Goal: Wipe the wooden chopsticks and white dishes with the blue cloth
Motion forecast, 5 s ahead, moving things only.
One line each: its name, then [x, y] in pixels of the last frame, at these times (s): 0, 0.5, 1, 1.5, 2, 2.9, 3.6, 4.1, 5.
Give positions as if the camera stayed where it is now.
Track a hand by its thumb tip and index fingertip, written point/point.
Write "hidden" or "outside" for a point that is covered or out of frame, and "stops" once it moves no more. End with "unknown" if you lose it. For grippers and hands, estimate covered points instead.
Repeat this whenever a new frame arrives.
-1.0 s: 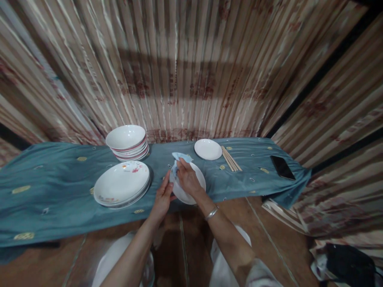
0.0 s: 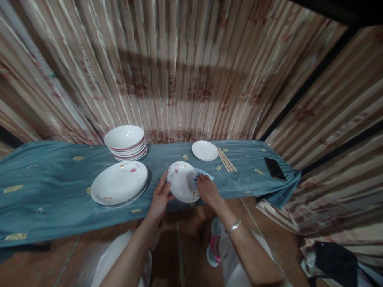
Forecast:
light blue cloth: [201, 175] [190, 200] [176, 196] [175, 182] [181, 170] [188, 194] [177, 178] [190, 183] [182, 195]
right hand: [200, 183]/[197, 183] [191, 198]/[189, 203] [177, 192]/[174, 198] [175, 175]/[172, 167] [182, 173]/[179, 168] [191, 193]/[190, 195] [179, 182]/[175, 178] [192, 181]/[189, 178] [184, 194]/[179, 195]

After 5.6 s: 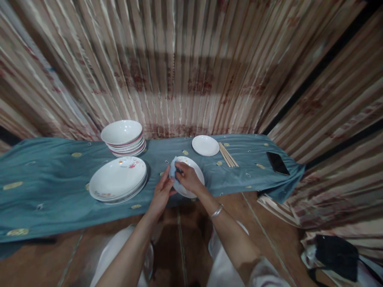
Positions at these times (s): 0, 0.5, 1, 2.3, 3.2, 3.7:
light blue cloth: [174, 168] [184, 165] [193, 176] [179, 192] [181, 163] [197, 170]
left hand: [174, 178]/[168, 167] [175, 179]/[168, 168] [176, 178]/[168, 168] [174, 173]/[173, 165] [189, 185]/[173, 167] [189, 185]/[173, 167]
right hand: [177, 173]/[171, 169] [185, 168]/[181, 162] [197, 176]/[193, 175] [179, 188]/[177, 186] [184, 160]/[182, 158] [201, 168]/[200, 165]

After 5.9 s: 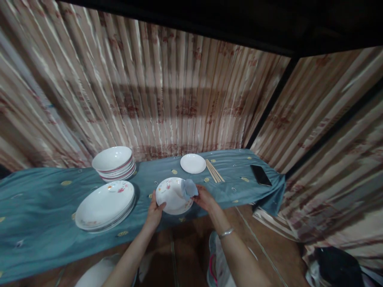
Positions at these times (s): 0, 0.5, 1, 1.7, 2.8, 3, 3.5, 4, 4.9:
white floral dish: [175, 195] [174, 196] [173, 194] [165, 184] [164, 183] [167, 184] [168, 187] [166, 190] [167, 186]
light blue cloth: [190, 189] [190, 188] [194, 182] [170, 178] [178, 182] [182, 181] [178, 175] [165, 185] [170, 184]
left hand: [165, 201]/[158, 188] [173, 211]/[170, 197] [173, 212]/[180, 209] [163, 190]/[166, 186] [157, 186]/[160, 184] [159, 185]/[163, 185] [164, 187]/[167, 184] [158, 188]/[163, 186] [161, 188]/[166, 188]
right hand: [189, 186]/[190, 189] [191, 184]/[191, 188] [196, 179]/[194, 182] [172, 180]/[170, 169] [181, 173]/[177, 176] [184, 173]/[181, 175] [174, 180]/[178, 172] [163, 195]/[163, 182] [170, 196]/[168, 182]

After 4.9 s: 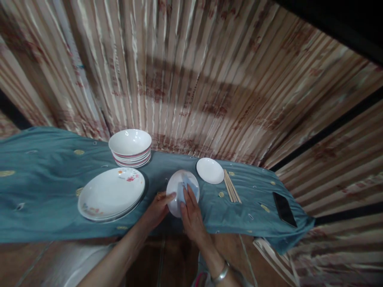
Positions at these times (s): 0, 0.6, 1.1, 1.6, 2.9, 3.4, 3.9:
white floral dish: [183, 193] [187, 197] [187, 199] [184, 197] [175, 193] [185, 196] [189, 200]
light blue cloth: [186, 190] [181, 181] [198, 183] [199, 193] [180, 203] [179, 195] [186, 189]
left hand: [177, 194]/[181, 194] [184, 207]/[186, 195] [185, 208]/[188, 197] [180, 200]/[183, 188] [165, 186]/[170, 182] [174, 193]/[179, 193] [184, 208]/[187, 189]
right hand: [183, 205]/[184, 187] [180, 191]/[177, 180] [203, 180]/[199, 173] [203, 187]/[198, 183] [176, 221]/[174, 203] [176, 211]/[177, 192] [183, 209]/[181, 191]

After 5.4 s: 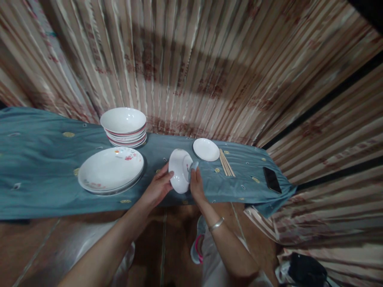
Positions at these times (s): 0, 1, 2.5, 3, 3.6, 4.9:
white floral dish: [181, 171] [179, 171] [179, 171] [180, 171] [188, 173] [192, 176]
light blue cloth: [193, 168] [189, 173] [191, 168] [185, 177] [187, 166] [199, 170]
left hand: [176, 172]/[176, 160] [174, 170]/[174, 159] [174, 171]/[175, 161] [173, 170]/[173, 160] [184, 180]/[185, 165] [191, 184]/[191, 170]
right hand: [193, 169]/[193, 163] [189, 180]/[190, 169] [190, 176]/[189, 167] [184, 188]/[184, 173] [182, 183]/[182, 166] [204, 161]/[195, 161]

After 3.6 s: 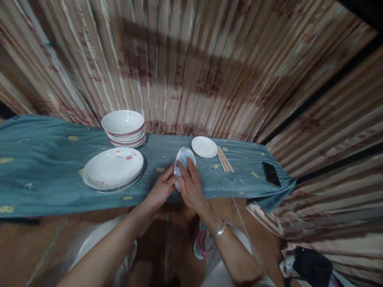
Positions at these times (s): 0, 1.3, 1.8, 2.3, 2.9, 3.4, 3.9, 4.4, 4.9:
white floral dish: [184, 168] [189, 171] [178, 168] [174, 166] [179, 166] [177, 167] [175, 168] [178, 168] [180, 167]
light blue cloth: [184, 162] [197, 166] [191, 165] [184, 162] [173, 157] [170, 168] [179, 179] [189, 167] [186, 152]
left hand: [180, 174]/[182, 161] [187, 178]/[188, 166] [174, 168]/[173, 159] [169, 164]/[166, 156] [166, 161]/[173, 159] [160, 160]/[169, 159] [169, 168]/[167, 159] [175, 170]/[172, 161] [180, 173]/[177, 161]
right hand: [180, 178]/[178, 162] [201, 158]/[193, 159] [193, 162]/[188, 163] unknown

